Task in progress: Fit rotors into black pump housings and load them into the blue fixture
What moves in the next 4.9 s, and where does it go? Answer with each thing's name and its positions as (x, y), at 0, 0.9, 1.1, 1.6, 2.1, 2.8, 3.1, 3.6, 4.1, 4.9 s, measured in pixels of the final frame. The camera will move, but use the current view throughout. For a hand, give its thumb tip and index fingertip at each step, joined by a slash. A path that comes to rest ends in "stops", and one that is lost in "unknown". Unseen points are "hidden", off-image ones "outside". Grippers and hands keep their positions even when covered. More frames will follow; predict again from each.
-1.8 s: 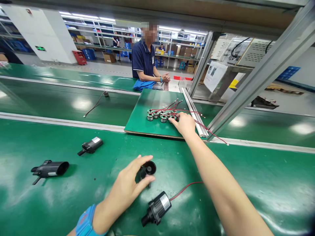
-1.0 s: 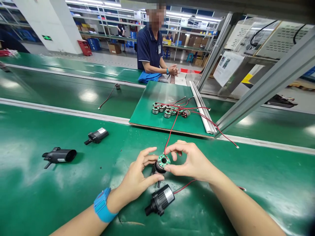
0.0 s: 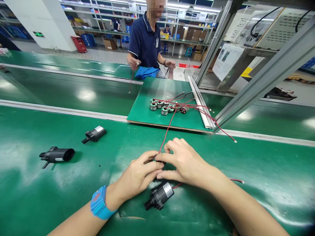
black pump housing: (159, 164) (155, 169) (159, 182) (164, 204) stops
black pump housing: (95, 134) (95, 134) (95, 134) (96, 133) (148, 151) (157, 166) (157, 166) (158, 165) (159, 164) (164, 168)
rotor with red wire: (164, 111) (164, 111) (164, 111) (164, 111) (167, 114) (161, 163) (159, 164) (159, 162) (160, 162) hidden
left hand: (156, 171)/(164, 170) (162, 162)/(162, 159) (167, 179)/(169, 176) (104, 134)/(94, 124) (153, 156)/(151, 141) (163, 171)/(160, 147) (163, 171)/(157, 150) (160, 169)/(164, 166) (160, 169)/(165, 166) (171, 169)/(170, 162)
right hand: (158, 179)/(157, 162) (188, 111)/(183, 105) (204, 128)/(197, 128) (172, 117)/(166, 108) (170, 118)/(167, 110) (158, 173)/(164, 157) (158, 176)/(158, 156) (159, 172)/(158, 158) (158, 171)/(160, 160) (191, 170)/(191, 166)

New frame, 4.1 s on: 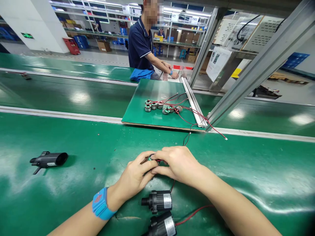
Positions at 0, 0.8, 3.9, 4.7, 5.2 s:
black pump housing: (154, 163) (158, 167) hidden hidden (253, 155)
left hand: (155, 168)/(160, 164) (165, 167)/(165, 161) outside outside (117, 178)/(114, 154)
right hand: (153, 170)/(154, 159) (185, 167)/(185, 164) unknown

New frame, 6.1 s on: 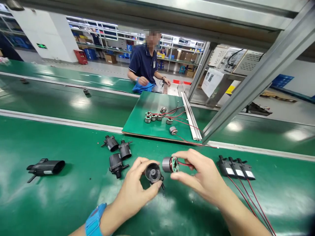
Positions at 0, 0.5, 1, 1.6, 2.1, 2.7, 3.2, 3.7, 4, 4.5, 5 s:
black pump housing: (153, 174) (161, 186) (163, 188) (163, 201) (165, 208) stops
black pump housing: (116, 165) (116, 165) (116, 165) (116, 165) (130, 171) (148, 180) (152, 184) (151, 182) (155, 199) (153, 204) (153, 204)
black pump housing: (125, 150) (125, 150) (125, 150) (125, 150) (125, 150) (125, 150) (125, 150) (125, 150) (125, 150) (128, 150) (140, 167)
rotor with red wire: (170, 165) (164, 183) (162, 186) hidden hidden hidden hidden hidden hidden hidden hidden
rotor with red wire: (173, 130) (173, 130) (173, 130) (173, 130) (178, 130) (158, 168) (157, 172) (157, 171) hidden hidden hidden
rotor with red wire: (169, 121) (169, 121) (169, 121) (169, 121) (169, 121) (169, 121) (169, 121) (169, 121) (169, 121) (169, 120) (158, 134)
left hand: (157, 181)/(159, 167) (163, 194)/(166, 176) (161, 197)/(159, 173) (164, 201)/(169, 190) unknown
right hand: (171, 177)/(171, 159) (162, 204)/(170, 179) (170, 201)/(159, 173) (168, 206)/(169, 192) (181, 138)/(175, 131) (162, 183)/(154, 169) (157, 191)/(153, 175) (157, 177)/(154, 176) (163, 177)/(165, 181) (173, 123)/(169, 117) (163, 136)/(158, 129)

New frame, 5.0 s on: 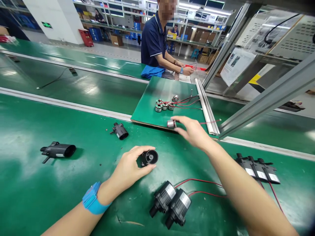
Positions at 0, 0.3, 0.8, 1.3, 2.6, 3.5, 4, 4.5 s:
black pump housing: (179, 207) (179, 207) (179, 207) (179, 207) (167, 211) (210, 166) (238, 168) (249, 168)
black pump housing: (163, 198) (163, 198) (163, 198) (163, 198) (163, 189) (220, 165) (249, 167) (260, 166)
black pump housing: (150, 158) (152, 162) (159, 167) (155, 163) (162, 171) (237, 170) (265, 171) (272, 170)
rotor with red wire: (171, 124) (159, 161) (160, 164) (154, 161) hidden hidden hidden hidden
left hand: (153, 164)/(154, 149) (158, 168)/(156, 145) (161, 174)/(156, 148) (155, 169)/(163, 165) (158, 217)/(164, 203) (208, 167)/(221, 165) (237, 168)/(251, 166) (149, 138)/(160, 135)
right hand: (176, 127)/(170, 119) (163, 170)/(157, 155) (156, 178)/(164, 160) (156, 173)/(155, 160) (207, 204)/(200, 191) unknown

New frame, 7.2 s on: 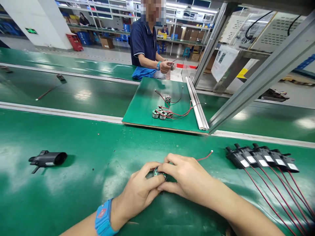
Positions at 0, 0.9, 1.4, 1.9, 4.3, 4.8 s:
black pump housing: (49, 159) (49, 159) (134, 164) (157, 173) (159, 188) (159, 188)
black pump housing: (157, 176) (162, 206) stops
rotor with red wire: hidden (162, 115) (158, 129) (160, 170) hidden hidden
left hand: (160, 184)/(165, 182) (55, 155)/(70, 144) (136, 167)/(136, 152) (159, 177)/(154, 156) unknown
right hand: (159, 188)/(159, 174) (164, 123)/(160, 114) (160, 136)/(157, 124) (155, 183)/(159, 164) (161, 123)/(163, 112) (156, 117)/(157, 107)

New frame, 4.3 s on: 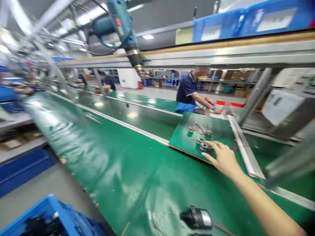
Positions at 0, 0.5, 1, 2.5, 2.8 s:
black pump housing: hidden hidden (95, 176) (199, 186) (199, 186)
rotor with red wire: (204, 147) (204, 147) (202, 142) (199, 185) (198, 185)
right hand: (203, 152)/(205, 143) (197, 145)/(198, 138) (199, 142)/(201, 138) (193, 190)/(204, 181) (196, 192)/(199, 180)

